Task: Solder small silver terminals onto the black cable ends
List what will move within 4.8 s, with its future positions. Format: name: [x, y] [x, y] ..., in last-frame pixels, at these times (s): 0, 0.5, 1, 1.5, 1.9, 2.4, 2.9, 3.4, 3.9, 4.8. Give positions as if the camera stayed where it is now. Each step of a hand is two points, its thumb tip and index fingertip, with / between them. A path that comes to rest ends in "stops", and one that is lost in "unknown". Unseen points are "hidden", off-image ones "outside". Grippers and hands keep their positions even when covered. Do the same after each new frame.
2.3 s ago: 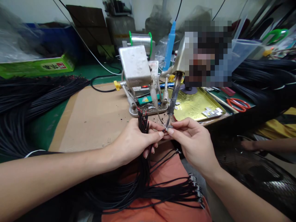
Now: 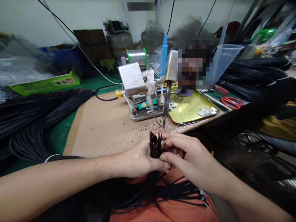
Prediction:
bundle of black cables: [153, 176] [153, 176] [150, 175] [148, 170] [146, 171] [147, 168] [145, 165] [145, 157] stops
small silver terminal: hidden hidden hidden hidden hidden hidden [200, 113] [185, 120] [164, 129] [163, 128]
left hand: [175, 170]/[177, 155] [167, 166]/[179, 161] [173, 154]/[174, 155] [169, 149]/[165, 151] [169, 151]/[166, 151] [169, 149]/[167, 145] [165, 143]/[167, 139] [162, 135]/[162, 133] [163, 132]/[163, 132] [162, 131]/[161, 133]
right hand: [164, 155]/[162, 158] [165, 157]/[170, 162] [173, 148]/[181, 152] [171, 144]/[169, 144] [170, 145]/[170, 147] [175, 139]/[174, 142] [199, 108]/[201, 111] [188, 117]/[188, 118] [165, 129]/[170, 125] [166, 128]/[169, 125]

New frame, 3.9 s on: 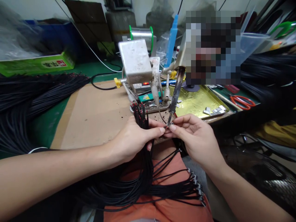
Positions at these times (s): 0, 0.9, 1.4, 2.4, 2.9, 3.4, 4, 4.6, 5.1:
bundle of black cables: [147, 157] [146, 156] [146, 157] [147, 157] [145, 160] [143, 162] [141, 166] [145, 158] [145, 156]
small silver terminal: [169, 126] [168, 125] [168, 126] [170, 125] [169, 126] [169, 132] [169, 135] [172, 130] [170, 127]
left hand: [169, 130]/[168, 129] [167, 129]/[165, 130] [167, 129]/[165, 130] [169, 129]/[166, 131] [169, 132]/[167, 131] [167, 136]/[167, 135] [166, 138]/[167, 136] [168, 134]/[166, 134] [169, 132]/[167, 132]
right hand: [171, 126]/[176, 122] [172, 125]/[176, 122] [172, 125]/[175, 122] [172, 125]/[175, 121] [171, 129]/[174, 124] [179, 157]/[181, 139] [177, 149]/[179, 139] [179, 122]/[179, 121] [169, 129]/[173, 125]

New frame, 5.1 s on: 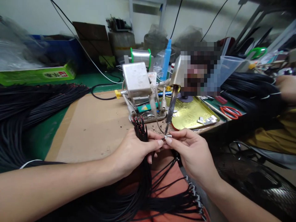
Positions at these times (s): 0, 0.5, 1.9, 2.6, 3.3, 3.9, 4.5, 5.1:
bundle of black cables: [145, 166] [145, 164] [147, 179] [153, 193] [153, 193] [149, 186] [149, 182] [147, 184]
small silver terminal: [168, 137] [167, 135] hidden [189, 164] [186, 162] [187, 163] hidden hidden
left hand: [167, 142]/[165, 141] [166, 141]/[164, 146] [173, 153]/[169, 154] [179, 180]/[179, 174] [176, 173]/[176, 172] [179, 160]/[175, 163] [176, 153]/[172, 157] [174, 160]/[168, 162]
right hand: [167, 138]/[170, 135] [166, 138]/[169, 134] [173, 149]/[178, 144] [192, 93]/[200, 73] [200, 122]/[202, 119] [199, 120]/[196, 118] [179, 148]/[177, 146] [178, 155]/[178, 157]

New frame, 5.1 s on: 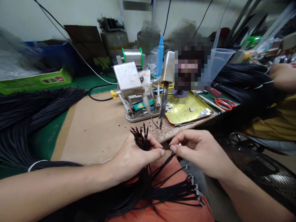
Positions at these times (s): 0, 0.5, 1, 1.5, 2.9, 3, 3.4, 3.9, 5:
bundle of black cables: [143, 174] [143, 173] [142, 162] [141, 159] [141, 161] [142, 160] [142, 161] [142, 162] [148, 175]
left hand: [167, 152]/[163, 154] [168, 151]/[165, 147] [156, 135]/[159, 134] [156, 133]/[158, 134] [157, 137]/[160, 135] [159, 137]/[160, 134] [158, 136]/[159, 133] [160, 137]/[159, 134] [168, 149]/[169, 156]
right hand: [171, 147]/[172, 149] [170, 151]/[168, 150] [166, 132]/[169, 125] [162, 131]/[165, 126] [162, 133]/[165, 129] [163, 133]/[165, 129] [163, 132]/[164, 129] [162, 133]/[165, 129] [168, 143]/[164, 145]

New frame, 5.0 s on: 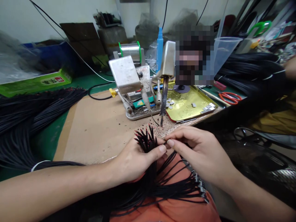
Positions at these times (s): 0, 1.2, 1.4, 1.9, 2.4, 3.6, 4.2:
bundle of black cables: [149, 174] [150, 170] [150, 168] [144, 160] stops
small silver terminal: hidden [184, 149] [184, 147] [180, 147] [175, 146] hidden hidden
small silver terminal: [194, 105] [194, 105] [192, 107] [169, 125] [163, 128] [163, 126] [162, 129]
left hand: [170, 147]/[171, 154] [171, 145]/[169, 149] [170, 145]/[169, 148] [161, 134]/[159, 131] [161, 132]/[160, 133] [162, 130]/[161, 132] [162, 134]/[161, 132]
right hand: [170, 141]/[165, 143] [195, 102]/[192, 98] [192, 105]/[193, 105] [169, 126]/[171, 121] [164, 129]/[166, 124] [165, 127]/[165, 122] [163, 131]/[166, 127]

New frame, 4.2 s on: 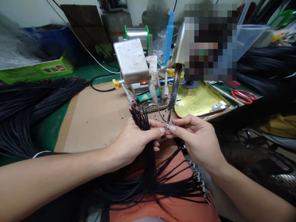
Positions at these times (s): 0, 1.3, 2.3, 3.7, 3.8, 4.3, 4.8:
bundle of black cables: [149, 157] [150, 157] [165, 178] [154, 174] [154, 174] [152, 171] [154, 172]
small silver terminal: [169, 126] [170, 126] [202, 150] hidden hidden hidden hidden
left hand: [170, 131]/[168, 129] [170, 130]/[168, 130] [189, 160]/[187, 158] [186, 150]/[173, 146] [187, 150]/[172, 145] [181, 146]/[174, 144] [181, 149]/[175, 147]
right hand: [170, 128]/[174, 123] [169, 128]/[172, 124] [179, 151]/[176, 147] [174, 141]/[173, 144] [174, 142]/[173, 144] [178, 140]/[178, 140] [183, 144]/[181, 144]

